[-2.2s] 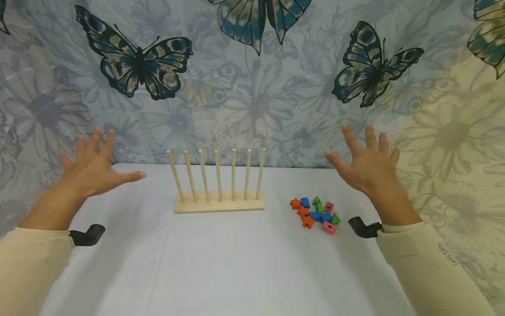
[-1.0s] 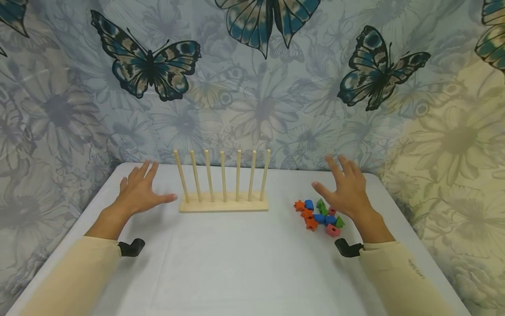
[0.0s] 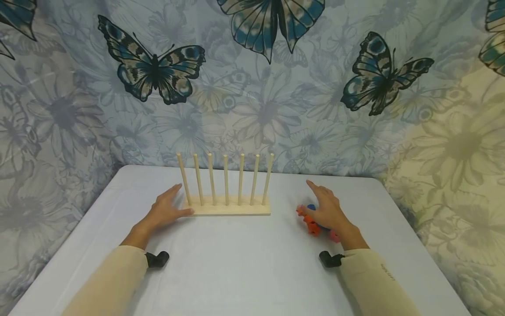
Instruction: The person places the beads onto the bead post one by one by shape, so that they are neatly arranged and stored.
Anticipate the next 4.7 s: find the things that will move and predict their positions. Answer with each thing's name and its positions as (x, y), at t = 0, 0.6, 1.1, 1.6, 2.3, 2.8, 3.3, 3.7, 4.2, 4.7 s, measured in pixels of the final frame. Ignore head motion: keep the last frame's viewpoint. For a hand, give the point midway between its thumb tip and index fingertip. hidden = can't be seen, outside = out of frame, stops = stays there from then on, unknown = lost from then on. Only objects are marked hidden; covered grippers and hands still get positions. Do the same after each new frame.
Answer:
orange star bead: (301, 211) (301, 211) (302, 209) (302, 207) (299, 191) (292, 178) (270, 164) (248, 151) (211, 145) (189, 145)
right hand: (310, 194) (304, 209) (306, 213) (307, 210) (305, 195) (300, 183) (278, 168) (256, 156) (218, 149) (197, 147)

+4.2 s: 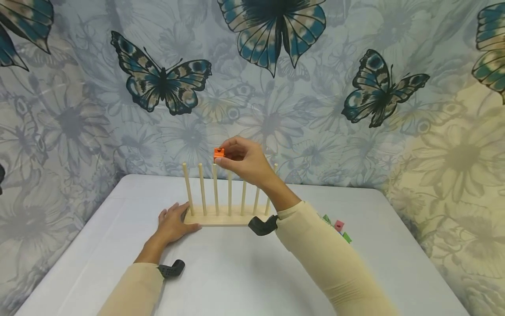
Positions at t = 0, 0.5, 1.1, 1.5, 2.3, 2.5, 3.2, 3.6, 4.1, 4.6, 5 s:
orange star bead: (219, 154) (198, 153) (185, 152) (182, 157) (184, 163) (184, 165) (187, 184) (188, 193) (189, 202) (192, 212) (192, 212)
right hand: (225, 157) (203, 156) (189, 154) (186, 158) (187, 162) (189, 163) (191, 183) (193, 193) (197, 202) (205, 204) (215, 204)

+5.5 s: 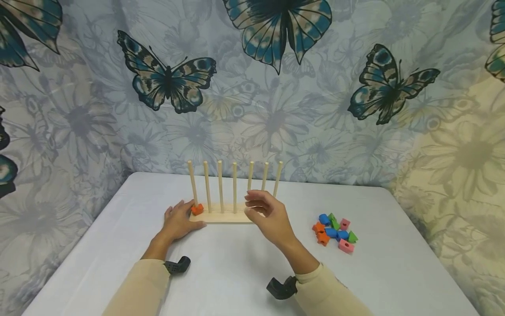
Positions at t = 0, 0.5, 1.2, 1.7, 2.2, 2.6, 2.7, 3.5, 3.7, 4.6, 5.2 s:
orange star bead: (323, 239) (323, 239) (323, 239) (323, 239) (323, 238) (323, 238) (323, 238) (320, 232) (316, 224) (277, 177) (241, 152)
right hand: (253, 203) (294, 209) (337, 227) (338, 236) (333, 235) (332, 236) (331, 236) (325, 235) (323, 228) (282, 179) (244, 153)

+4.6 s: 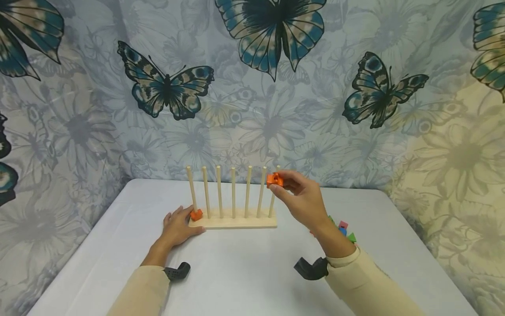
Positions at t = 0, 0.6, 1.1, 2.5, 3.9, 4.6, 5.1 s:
orange star bead: (275, 180) (239, 156) (208, 148) (191, 168) (195, 198) (196, 209) (196, 209)
right hand: (280, 182) (242, 157) (210, 148) (194, 167) (200, 198) (209, 207) (215, 209)

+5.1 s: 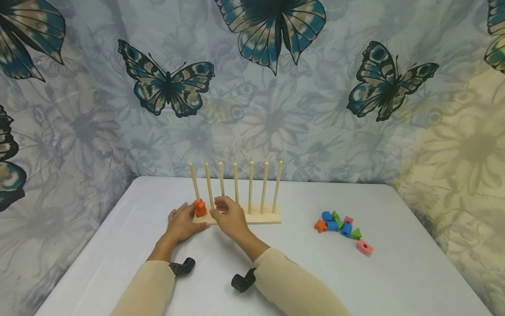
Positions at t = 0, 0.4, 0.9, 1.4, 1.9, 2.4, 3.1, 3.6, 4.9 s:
right hand: (217, 206) (228, 200) (263, 202) (300, 200) (333, 201) (335, 212) (327, 218) (322, 224) (328, 222)

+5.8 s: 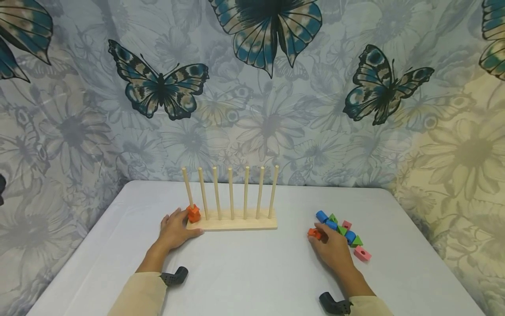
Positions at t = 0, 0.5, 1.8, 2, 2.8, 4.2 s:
orange star bead: (315, 233) (313, 228) (242, 154) (228, 150) (188, 156) (186, 174)
right hand: (319, 232) (317, 228) (245, 155) (230, 152) (191, 155) (192, 173)

